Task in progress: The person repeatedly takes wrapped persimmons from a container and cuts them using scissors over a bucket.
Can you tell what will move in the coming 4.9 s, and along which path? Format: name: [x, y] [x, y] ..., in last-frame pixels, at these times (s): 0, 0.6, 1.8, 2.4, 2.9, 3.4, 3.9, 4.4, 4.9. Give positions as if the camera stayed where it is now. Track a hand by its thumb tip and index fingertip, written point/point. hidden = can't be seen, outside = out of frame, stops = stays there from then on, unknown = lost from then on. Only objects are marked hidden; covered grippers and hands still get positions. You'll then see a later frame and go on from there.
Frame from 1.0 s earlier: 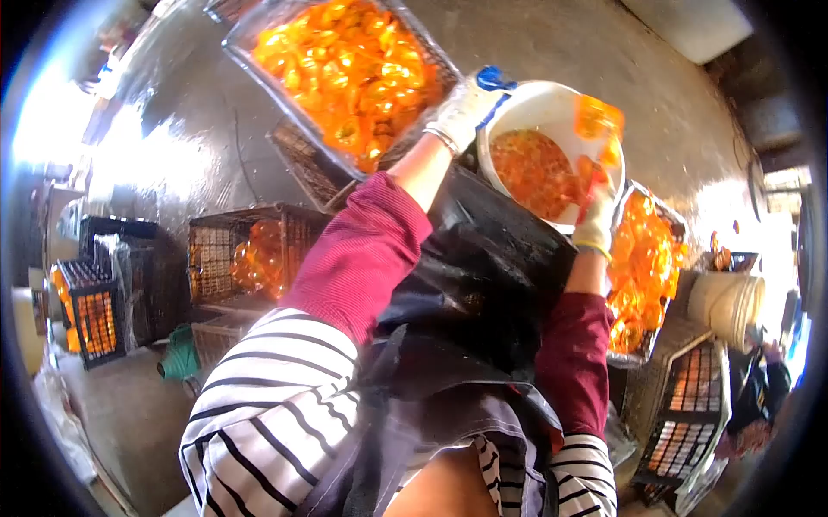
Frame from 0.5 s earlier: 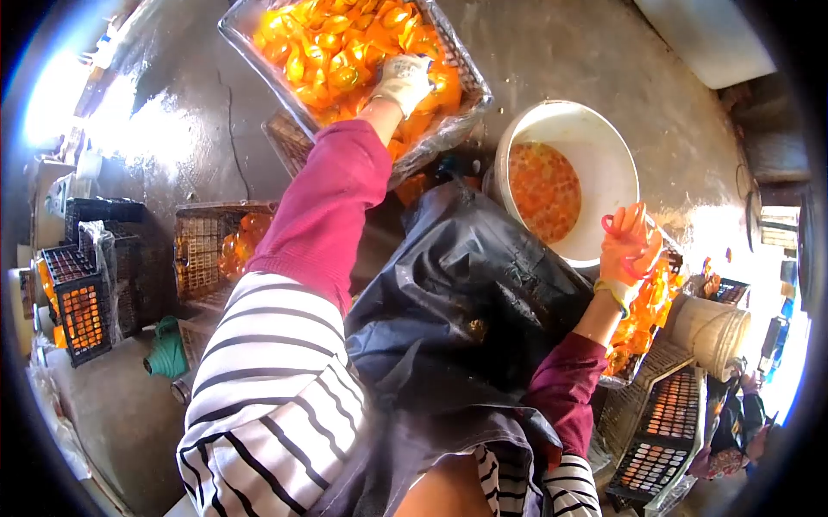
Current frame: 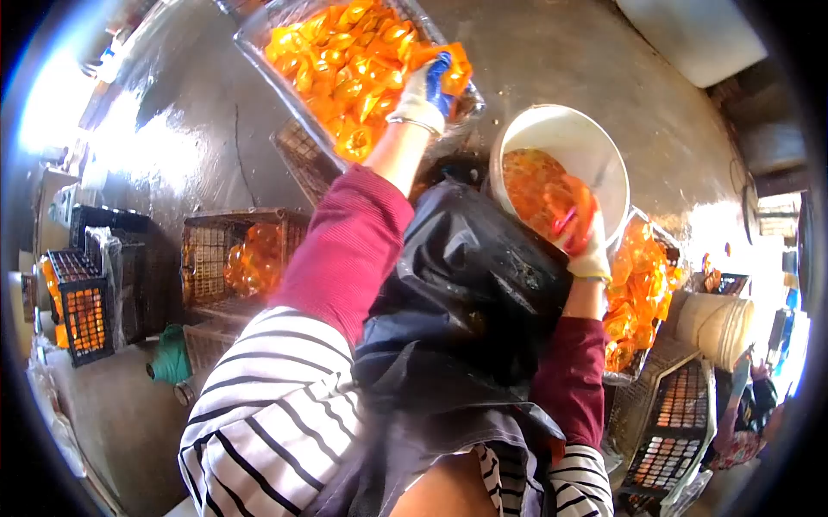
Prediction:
red-handled scissors: [569, 213] [565, 198] [573, 205] [634, 233] [621, 224] [581, 202] [567, 196] [573, 193] [576, 190]
wrapped orange persimmon: [446, 67] [563, 139] [576, 153] hidden hidden hidden hidden hidden hidden
wrapped orange persimmon: hidden hidden hidden hidden hidden [490, 86] [554, 152] [568, 143] [572, 140]
left hand: [445, 59]/[452, 61] [560, 124]/[565, 124] [582, 178]/[570, 155] [438, 98]/[440, 84] [387, 68]/[397, 66] [489, 73]/[495, 72] [555, 123]/[552, 119] [552, 145]/[544, 141] [565, 129]/[565, 128]
right hand: [574, 190]/[573, 180] [554, 195]/[550, 192] [566, 191]/[553, 192] [655, 239]/[652, 211] [649, 217]/[633, 197] [589, 185]/[573, 175] [556, 195]/[553, 187] [562, 190]/[562, 186] [569, 185]/[560, 180]

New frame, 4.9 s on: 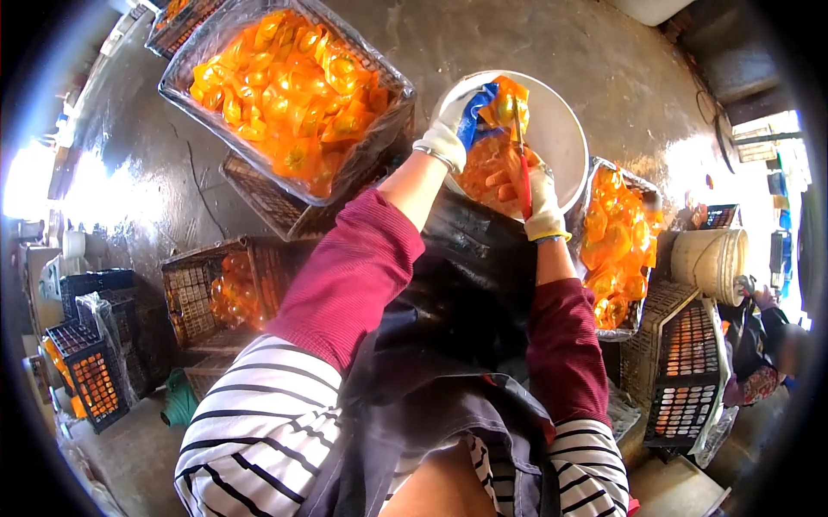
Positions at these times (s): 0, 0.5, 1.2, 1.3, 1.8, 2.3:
red-handled scissors: [521, 155] [525, 159] [579, 181] [574, 178] [557, 176] [522, 186]
left hand: [494, 94]/[496, 92] [506, 109]/[498, 111] [343, 91]/[351, 59] [345, 89]/[351, 59] [360, 99]/[354, 88] [397, 60]/[405, 45]
right hand: [511, 151]/[503, 148] [523, 156]/[514, 151] [609, 165]/[590, 144] [604, 162]/[585, 141] [589, 160]/[564, 146] [516, 155]/[504, 146]

